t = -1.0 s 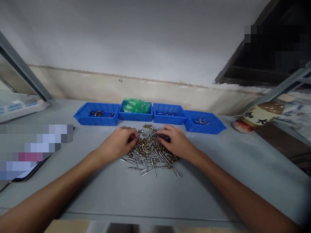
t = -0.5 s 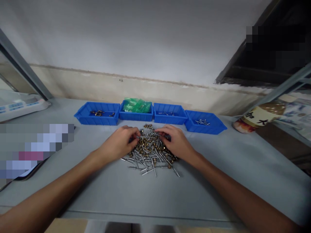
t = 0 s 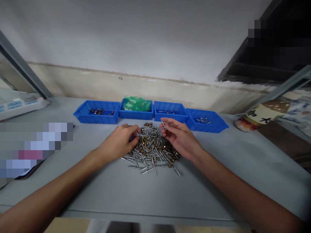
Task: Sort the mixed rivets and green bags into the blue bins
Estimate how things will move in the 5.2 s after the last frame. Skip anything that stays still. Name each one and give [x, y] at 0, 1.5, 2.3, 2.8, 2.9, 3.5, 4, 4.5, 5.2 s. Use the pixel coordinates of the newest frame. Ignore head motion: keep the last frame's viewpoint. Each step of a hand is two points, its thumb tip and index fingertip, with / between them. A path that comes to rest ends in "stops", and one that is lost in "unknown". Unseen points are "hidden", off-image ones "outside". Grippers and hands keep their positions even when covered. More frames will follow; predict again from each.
brass-headed rivet: hidden hidden hidden hidden [161, 133] [163, 128] [161, 133] [154, 141] [143, 127]
left hand: [137, 137]/[140, 137] [138, 138]/[140, 138] [141, 138]/[146, 134] [142, 138]/[145, 134] [142, 139]/[144, 135] [142, 139]/[145, 135] [149, 144]/[153, 137] [153, 144]/[155, 141] [145, 128]/[144, 126]
right hand: [164, 126]/[162, 120] [236, 97]/[217, 110] [162, 137]/[154, 136] [163, 135]/[157, 134] [163, 134]/[159, 132] [164, 129]/[164, 119] [160, 135]/[161, 126] [154, 144]/[156, 132] [167, 127]/[165, 124]

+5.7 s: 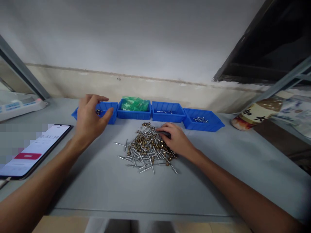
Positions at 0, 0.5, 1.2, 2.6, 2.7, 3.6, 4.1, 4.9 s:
silver rivet: hidden hidden [157, 134] [201, 111] hidden hidden hidden hidden
silver rivet: hidden hidden hidden hidden hidden [121, 143] [129, 130] [148, 136]
left hand: [113, 108]/[109, 100] [136, 135]/[140, 135] [132, 138]/[135, 139] [131, 141]/[134, 136] [131, 140]/[134, 135] [118, 146]/[121, 145] [123, 131]/[126, 130] [144, 138]/[144, 139]
right hand: [161, 133]/[155, 132] [162, 133]/[157, 133] [156, 135]/[155, 134] [205, 102]/[209, 95] [209, 102]/[218, 89] [171, 125]/[166, 116] [167, 127]/[163, 119] [154, 139]/[152, 141]

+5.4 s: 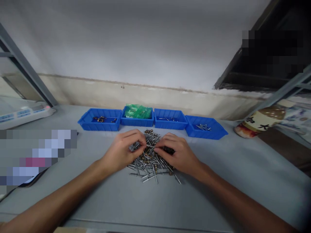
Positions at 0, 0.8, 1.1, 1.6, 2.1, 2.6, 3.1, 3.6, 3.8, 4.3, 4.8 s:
silver rivet: hidden hidden hidden [158, 138] [150, 141] [151, 142] [151, 143] [151, 143] [151, 144] [162, 126] hidden
left hand: [145, 145]/[145, 148] [130, 147]/[139, 146] [132, 146]/[139, 145] [132, 144]/[140, 144] [144, 140]/[143, 144] [142, 143]/[144, 147] [145, 144]/[145, 149] [145, 144]/[144, 148] [146, 145]/[145, 148] [145, 143]/[145, 145] [145, 147]/[151, 139]
right hand: [155, 149]/[155, 151] [168, 133]/[166, 132] [160, 138]/[157, 137] [162, 136]/[160, 140] [158, 141]/[157, 145] [158, 143]/[156, 146] [158, 142]/[157, 145] [157, 143]/[157, 146] [157, 144]/[157, 146] [168, 127]/[169, 131] [167, 131]/[164, 130]

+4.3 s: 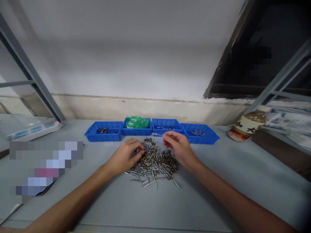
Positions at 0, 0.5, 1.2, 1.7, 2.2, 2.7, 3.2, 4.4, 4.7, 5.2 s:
silver rivet: hidden hidden hidden hidden [168, 146] [159, 148] [150, 155] hidden hidden hidden
left hand: [144, 150]/[145, 152] [145, 155]/[149, 147] [136, 149]/[140, 149] [135, 148]/[140, 148] [136, 149]/[139, 149] [144, 150]/[145, 150] [149, 157]/[148, 161] [143, 156]/[146, 156] [140, 161]/[148, 159] [140, 159]/[147, 157]
right hand: [163, 135]/[164, 138] [164, 139]/[161, 138] [173, 152]/[166, 150] [170, 150]/[165, 150] [173, 147]/[167, 148] [162, 147]/[160, 149] [153, 155]/[151, 156] [197, 118]/[199, 113] [182, 150]/[172, 148] [172, 150]/[171, 152]

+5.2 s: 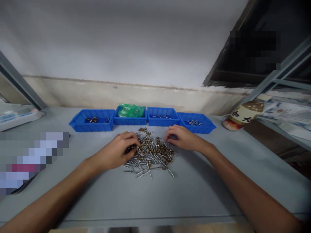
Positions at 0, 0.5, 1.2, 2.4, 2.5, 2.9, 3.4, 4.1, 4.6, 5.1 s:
silver rivet: [166, 140] [145, 146] [144, 145] hidden hidden hidden hidden hidden hidden hidden
silver rivet: hidden hidden hidden [168, 142] [164, 138] [147, 150] [147, 145] [178, 120] hidden hidden
left hand: [134, 150]/[141, 148] [143, 146]/[143, 152] [141, 145]/[142, 148] [137, 145]/[140, 147] [139, 146]/[142, 147] [147, 150]/[148, 152] [144, 147]/[145, 147] [139, 144]/[142, 144] [140, 146]/[143, 147] [141, 146]/[143, 148]
right hand: [169, 140]/[167, 142] [149, 145]/[146, 148] [148, 148]/[147, 148] [171, 141]/[168, 144] [166, 138]/[165, 141] [149, 151]/[146, 155] [152, 145]/[150, 148] [183, 121]/[178, 121] [175, 143]/[170, 146] [174, 144]/[171, 146]

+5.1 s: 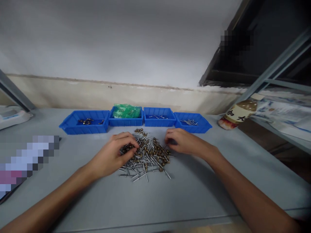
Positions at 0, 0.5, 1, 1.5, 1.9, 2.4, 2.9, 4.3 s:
silver rivet: hidden [164, 141] [146, 149] [142, 149] [141, 148] [166, 118] hidden hidden
left hand: [136, 148]/[139, 150] [136, 150]/[140, 152] [144, 155]/[145, 153] [139, 150]/[141, 153] [138, 150]/[139, 153] [135, 147]/[138, 147] [133, 146]/[136, 146] [137, 146]/[140, 146]
right hand: [170, 144]/[168, 146] [169, 142]/[166, 144] [152, 148]/[152, 148] [146, 152]/[146, 151] [145, 149]/[142, 145] [171, 120]/[170, 120] [161, 138]/[156, 135] [156, 142]/[152, 143]

